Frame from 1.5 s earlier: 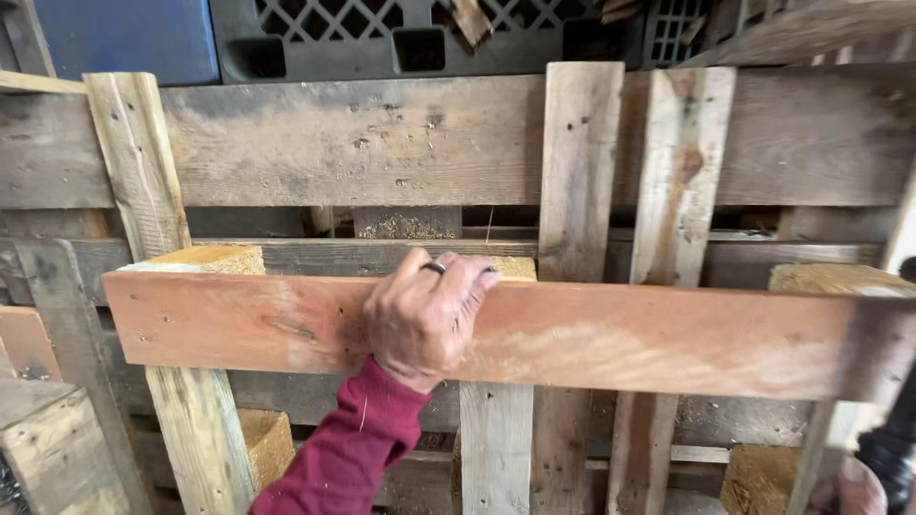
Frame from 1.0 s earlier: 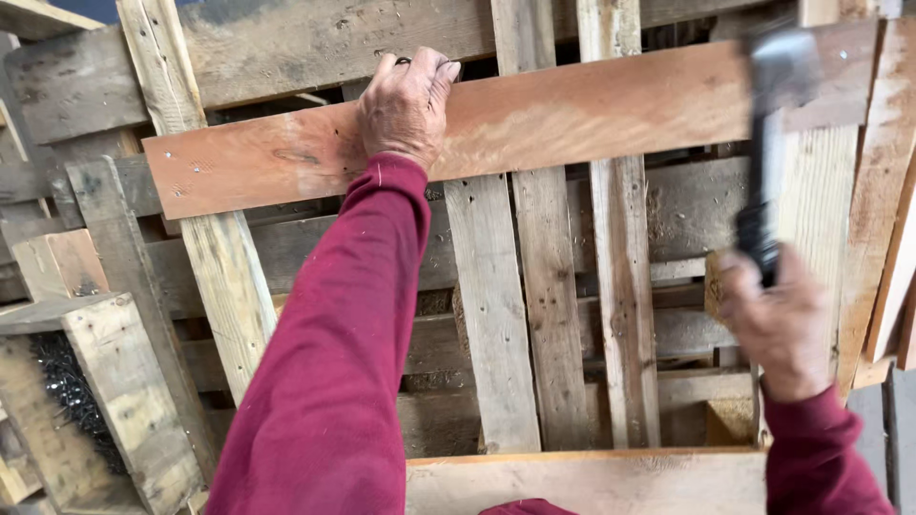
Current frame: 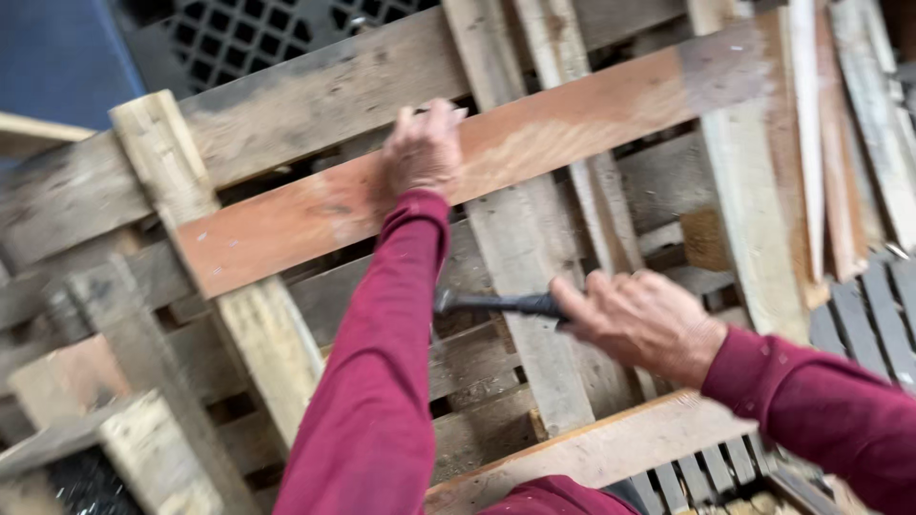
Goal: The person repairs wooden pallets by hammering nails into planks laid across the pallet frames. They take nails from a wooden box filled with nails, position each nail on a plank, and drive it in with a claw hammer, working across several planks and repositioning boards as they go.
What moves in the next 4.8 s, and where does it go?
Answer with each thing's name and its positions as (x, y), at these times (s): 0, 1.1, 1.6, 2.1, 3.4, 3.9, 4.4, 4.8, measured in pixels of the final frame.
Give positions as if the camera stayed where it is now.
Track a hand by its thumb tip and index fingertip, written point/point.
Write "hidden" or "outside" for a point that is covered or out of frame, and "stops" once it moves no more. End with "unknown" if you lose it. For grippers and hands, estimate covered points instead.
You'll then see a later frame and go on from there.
claw hammer with black handle: (524, 305) (771, 316) (733, 105) (583, 191) (562, 212) (544, 183) (557, 167) (788, 134)
left hand: (461, 110)/(446, 118) (461, 117)/(444, 127) (457, 117)/(441, 127) (416, 96)/(407, 84) (460, 128)/(455, 115) (463, 124)/(461, 114) (371, 106)/(364, 92) (364, 100)/(355, 88)
right hand: (573, 322)/(576, 278) (805, 362)/(814, 363) (734, 155)/(740, 177) (595, 245)/(592, 244) (568, 251)/(575, 262) (567, 224)/(570, 237) (571, 203)/(576, 227) (644, 182)/(630, 193)

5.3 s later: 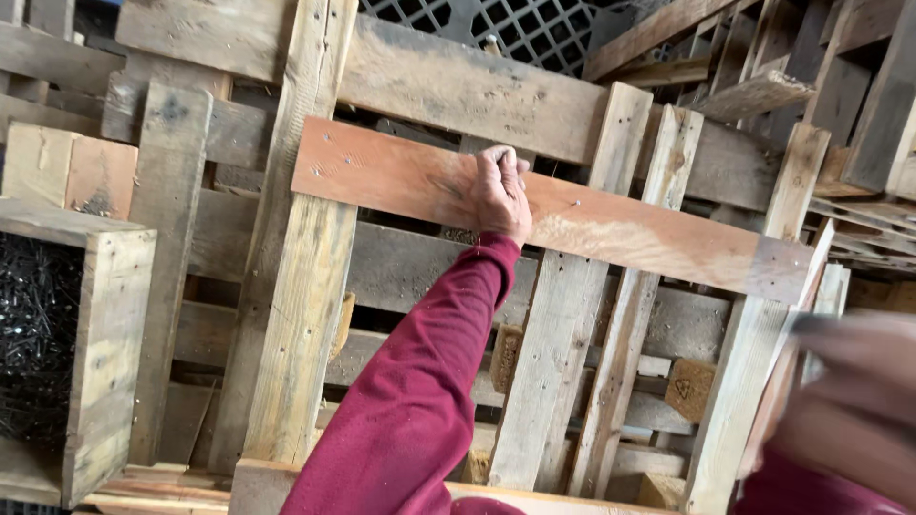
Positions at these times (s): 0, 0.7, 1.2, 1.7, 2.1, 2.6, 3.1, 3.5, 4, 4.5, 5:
claw hammer with black handle: (837, 332) (620, 298) (607, 292) (624, 324) (621, 342) (626, 343) (650, 347) (832, 451) (834, 458) (746, 367) (614, 322)
left hand: (510, 153)/(514, 152) (509, 149)/(505, 135) (489, 141)/(492, 148) (522, 193)/(528, 202) (581, 242)/(581, 234) (587, 244)/(589, 236) (529, 165)/(524, 160) (529, 164)/(524, 161) (530, 165)/(523, 161) (524, 156)/(521, 155) (460, 205)/(469, 209)
right hand: (747, 362)/(712, 351) (625, 327)/(614, 343) (606, 312)/(597, 332) (604, 351)/(597, 357) (593, 368)/(586, 375) (615, 383)/(602, 393) (647, 381)/(634, 382) (683, 402)/(661, 407) (666, 394)/(647, 393) (673, 379)/(647, 380) (622, 336)/(604, 344)

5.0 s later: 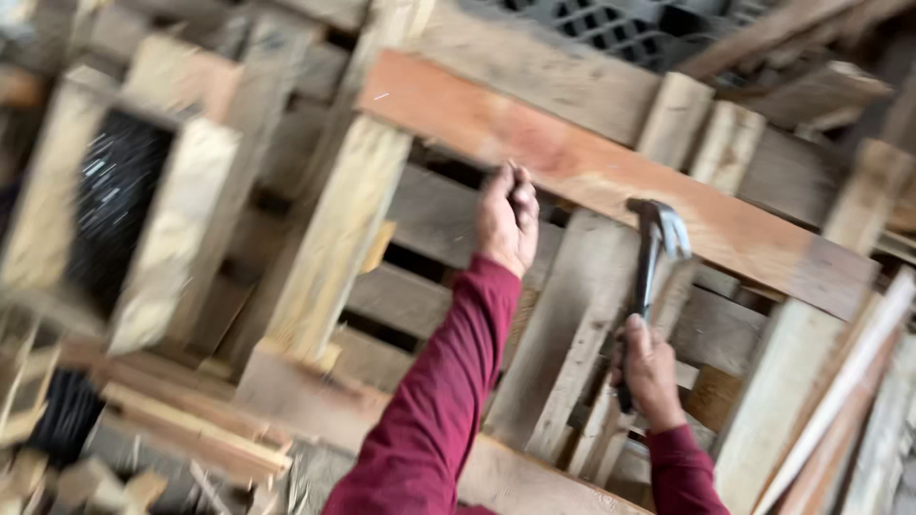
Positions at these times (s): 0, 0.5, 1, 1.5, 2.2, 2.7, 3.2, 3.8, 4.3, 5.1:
claw hammer with black handle: (643, 295) (384, 304) (256, 264) (107, 249) (107, 249) (107, 249) (107, 249) (107, 249) (238, 238) (529, 372)
handful of dark nails: hidden hidden hidden hidden (99, 253) (125, 251) (72, 174) (94, 213) (87, 211) (445, 327)
left hand: (506, 157)/(514, 161) (342, 282)/(356, 298) (141, 216)/(131, 230) (148, 221)/(145, 242) (83, 246)/(85, 240) (94, 236)/(100, 226) (21, 130)/(76, 158) (49, 214)/(98, 195) (29, 198)/(71, 184) (436, 282)/(471, 300)
right hand: (651, 322)/(630, 334) (422, 336)/(426, 352) (329, 299)/(351, 270) (154, 246)/(153, 236) (142, 215)/(124, 177) (108, 187)/(113, 177) (113, 189)/(136, 193) (208, 207)/(214, 194) (315, 264)/(326, 244) (492, 428)/(512, 414)

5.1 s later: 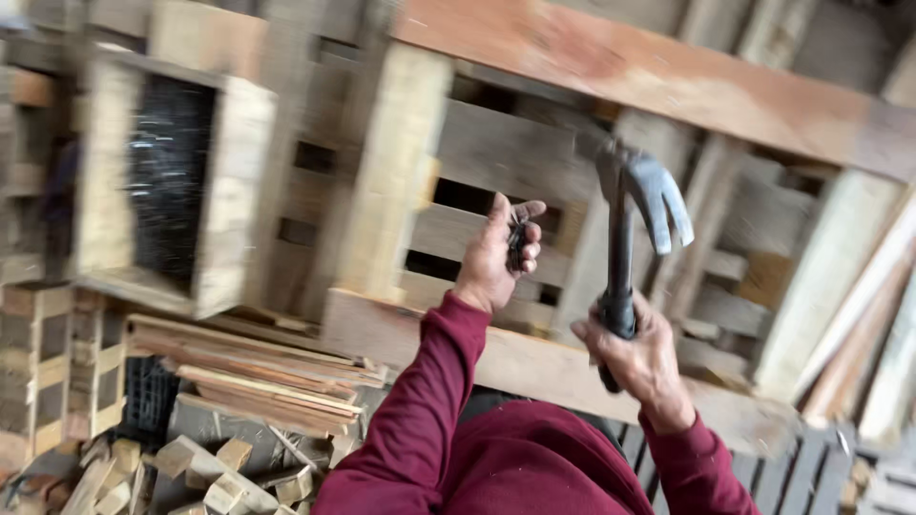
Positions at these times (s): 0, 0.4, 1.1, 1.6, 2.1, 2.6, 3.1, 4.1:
claw hammer with black handle: (620, 257) (862, 286) (893, 273) outside outside (840, 319) outside outside
handful of dark nails: (515, 240) (680, 300) (703, 319) (810, 285) (811, 225) hidden hidden (853, 119)
left hand: (501, 198)/(537, 211) (676, 250)/(715, 267) (729, 290)/(734, 306) (820, 265)/(826, 267) (844, 222)/(835, 230) (880, 185)/(864, 182) (877, 196)/(855, 190) (876, 107)/(878, 92)
right hand: (578, 324)/(593, 310) (734, 328)/(759, 320) (758, 306)/(780, 302) (857, 277)/(875, 278) (841, 280)/(840, 284) (797, 351)/(775, 343) (897, 333)/(861, 324) outside

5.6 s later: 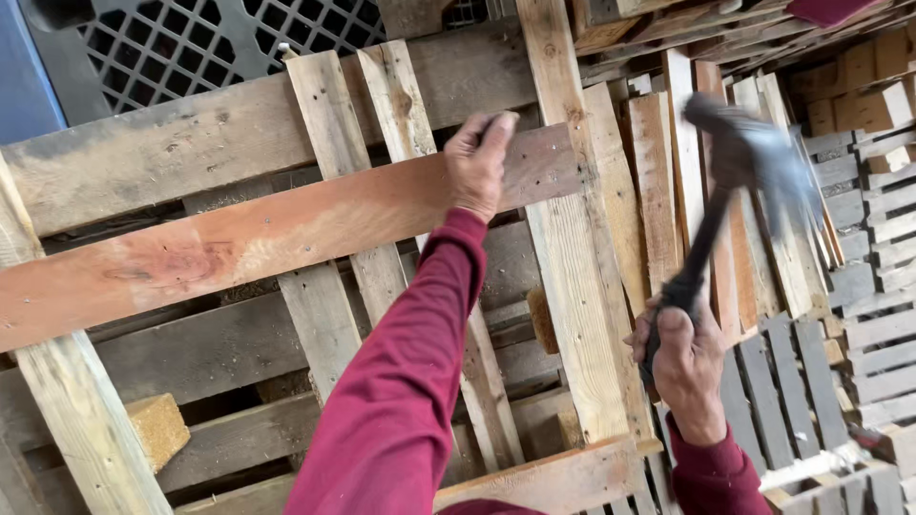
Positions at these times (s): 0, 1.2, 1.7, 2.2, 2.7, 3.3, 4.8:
claw hammer with black handle: (698, 255) (591, 264) (613, 244) (604, 246) (608, 239) (660, 200) outside
handful of dark nails: (482, 134) hidden hidden hidden (439, 140) (435, 134) (476, 461)
left hand: (498, 115)/(501, 122) (534, 166)/(531, 159) (536, 162)/(535, 153) (448, 122)/(450, 110) (443, 123)/(448, 122) (446, 123)/(435, 111) (484, 433)/(491, 438)
right hand: (666, 307)/(649, 307) (593, 305)/(588, 316) (628, 294)/(617, 300) (625, 289)/(616, 300) (633, 269)/(620, 286) (671, 270)/(649, 266) outside

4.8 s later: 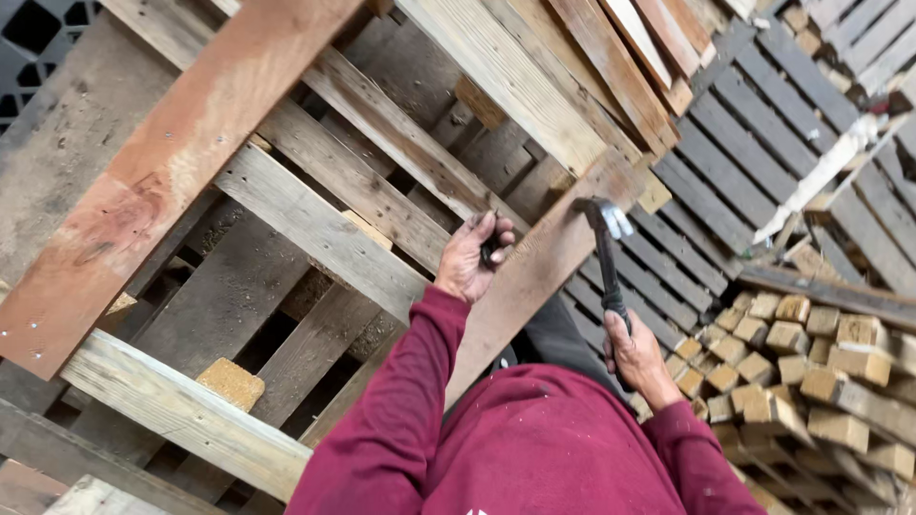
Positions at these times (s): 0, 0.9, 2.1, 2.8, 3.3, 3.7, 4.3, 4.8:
claw hammer with black handle: (610, 282) (679, 235) (739, 193) outside outside outside (718, 219) (664, 238)
handful of dark nails: (491, 245) (568, 213) hidden (527, 160) (537, 159) (532, 157) hidden hidden
left hand: (483, 217)/(492, 218) (564, 196)/(573, 200) (588, 152)/(585, 142) (525, 149)/(524, 147) (535, 142)/(528, 132) (536, 142)/(531, 137) (535, 148)/(533, 148) (595, 173)/(590, 162)
right hand: (613, 315)/(609, 324) (682, 272)/(667, 282) (759, 240)/(730, 249) outside outside/(882, 198) (899, 211)/(829, 210) (696, 265)/(684, 262) (660, 274)/(657, 277)

